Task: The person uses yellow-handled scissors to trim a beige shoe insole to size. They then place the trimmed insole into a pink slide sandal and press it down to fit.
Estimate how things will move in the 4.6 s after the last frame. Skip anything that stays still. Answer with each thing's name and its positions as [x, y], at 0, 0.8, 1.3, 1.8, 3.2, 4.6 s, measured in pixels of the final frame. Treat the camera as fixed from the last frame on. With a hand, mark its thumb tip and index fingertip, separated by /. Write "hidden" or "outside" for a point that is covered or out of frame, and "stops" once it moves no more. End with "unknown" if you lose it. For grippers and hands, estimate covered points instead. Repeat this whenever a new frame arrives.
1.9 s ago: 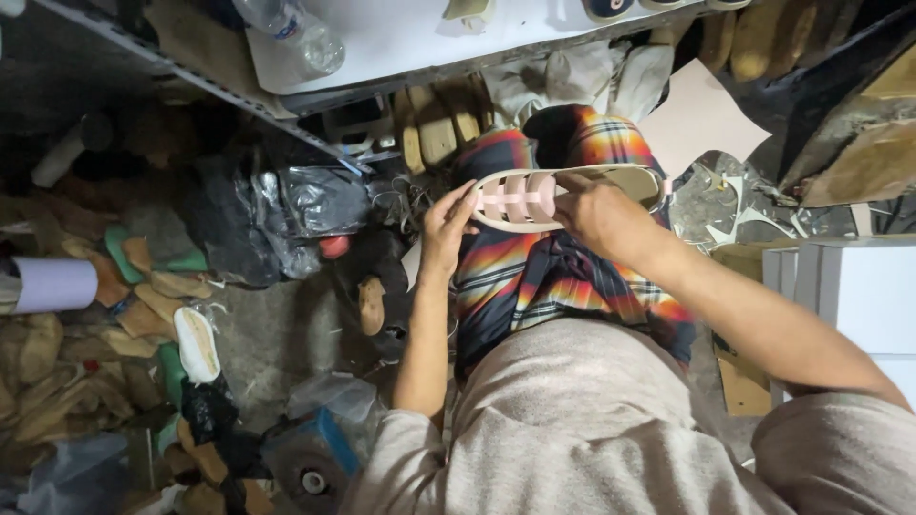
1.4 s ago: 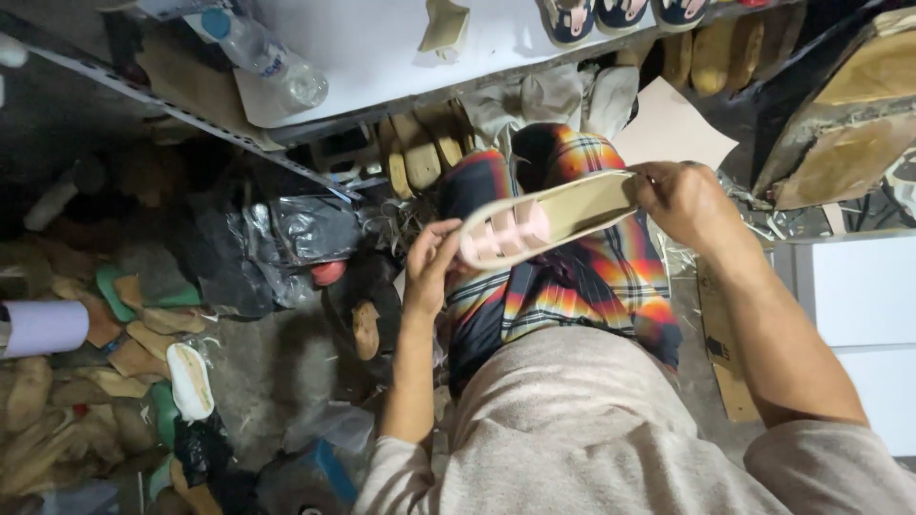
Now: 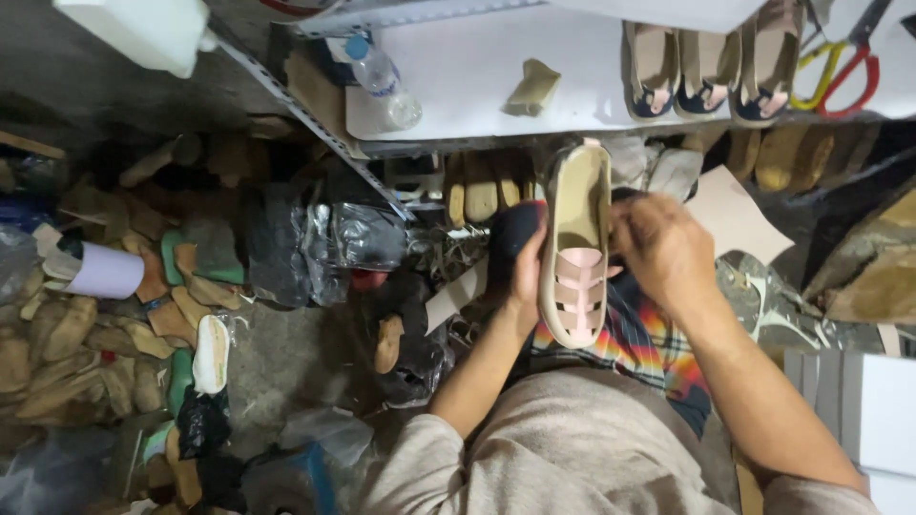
pink strappy sandal with beige insole: [577, 243] [593, 264] [593, 264] [600, 265] [605, 275] [612, 280]
left hand: [559, 225]/[591, 219] [580, 241]/[603, 240] [571, 241]/[589, 239] [575, 241]/[592, 231] [572, 251]/[600, 245] [586, 249]/[611, 246]
right hand: [612, 226]/[619, 224] [604, 207]/[604, 178] [612, 215]/[617, 210] [604, 217]/[618, 189] [610, 216]/[632, 220] [617, 249]/[608, 205]

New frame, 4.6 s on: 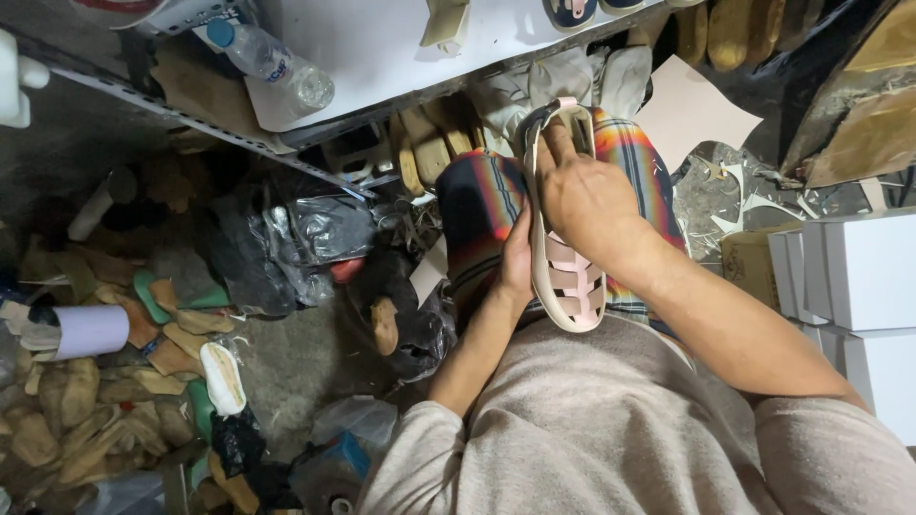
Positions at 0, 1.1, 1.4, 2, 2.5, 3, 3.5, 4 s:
pink strappy sandal with beige insole: [564, 217] [565, 231] [558, 219] [572, 233] [571, 238] [569, 235] [575, 236] [580, 245]
left hand: [530, 191]/[558, 180] [531, 185]/[556, 180] [530, 188]/[555, 184] [510, 212]/[533, 209] [498, 232]/[521, 229] [498, 241]/[519, 240] [553, 195]/[573, 198] [565, 199]/[584, 204]
right hand: [559, 185]/[541, 138] [560, 197]/[543, 163] [585, 207]/[575, 214] [595, 256]/[598, 250] [603, 271]/[588, 261] [581, 235]/[563, 216] [589, 227]/[575, 213] [594, 199]/[592, 193]

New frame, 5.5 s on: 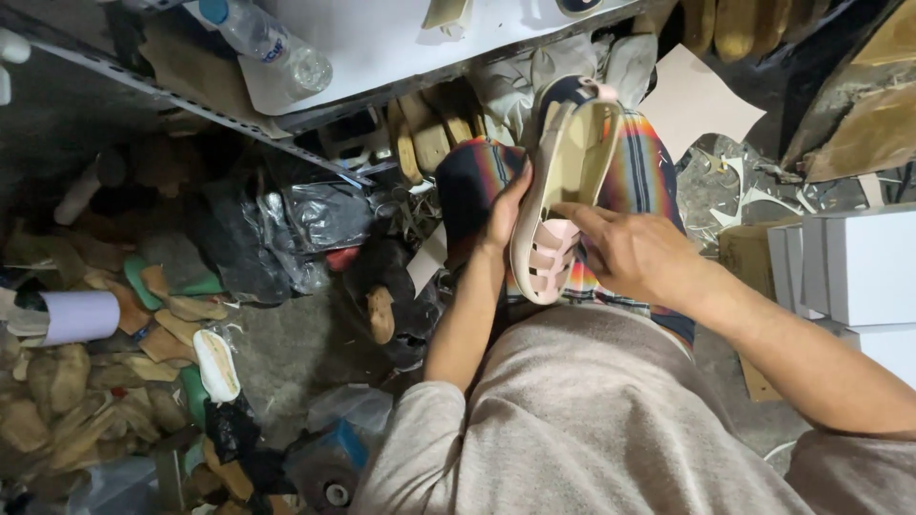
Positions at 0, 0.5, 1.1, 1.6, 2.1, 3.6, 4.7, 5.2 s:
pink strappy sandal with beige insole: [564, 192] [573, 184] [593, 172] [581, 181] [574, 164] [577, 184] [550, 175] [556, 166]
left hand: [544, 161]/[550, 142] [514, 154]/[563, 152] [510, 225]/[517, 152] [474, 205]/[515, 160] [443, 190]/[502, 154] [486, 239]/[491, 155] [463, 219]/[468, 133] [445, 175]/[479, 127]
right hand: [595, 255]/[559, 211] [582, 196]/[575, 185] [572, 205]/[565, 181] [663, 155]/[666, 138] [655, 156]/[654, 111] [568, 247]/[585, 196] [644, 176]/[628, 144] [648, 155]/[650, 117]

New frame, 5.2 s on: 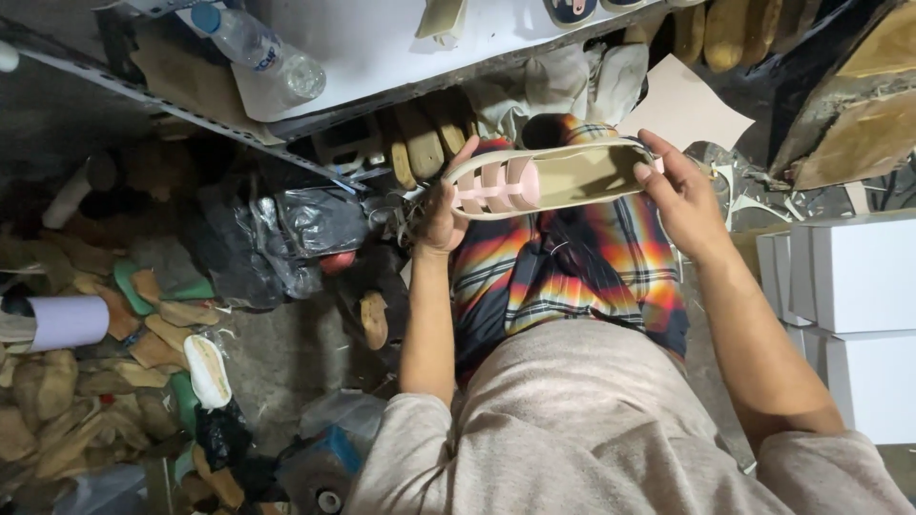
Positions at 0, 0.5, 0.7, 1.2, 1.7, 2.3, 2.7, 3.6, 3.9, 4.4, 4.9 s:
pink strappy sandal with beige insole: [552, 177] [558, 185] [561, 186] [567, 188] [568, 188] [564, 188] [560, 190] [552, 184] [540, 183] stops
left hand: [442, 186]/[475, 137] [473, 186]/[480, 158] [481, 190]/[485, 163] [492, 202]/[492, 164] [494, 194]/[493, 161] [493, 193]/[494, 165] [483, 192]/[489, 169] [467, 177]/[470, 165] [458, 180]/[456, 170] [459, 185]/[451, 173] [457, 189]/[450, 176]
right hand: [643, 168]/[646, 130] [590, 198]/[596, 192] [597, 176]/[602, 188] [712, 143]/[733, 152] [623, 198]/[629, 212] [609, 196]/[609, 199] [602, 214]/[609, 215] [575, 211]/[575, 212] [639, 151]/[632, 142] [569, 184]/[562, 174] [549, 170]/[552, 165]

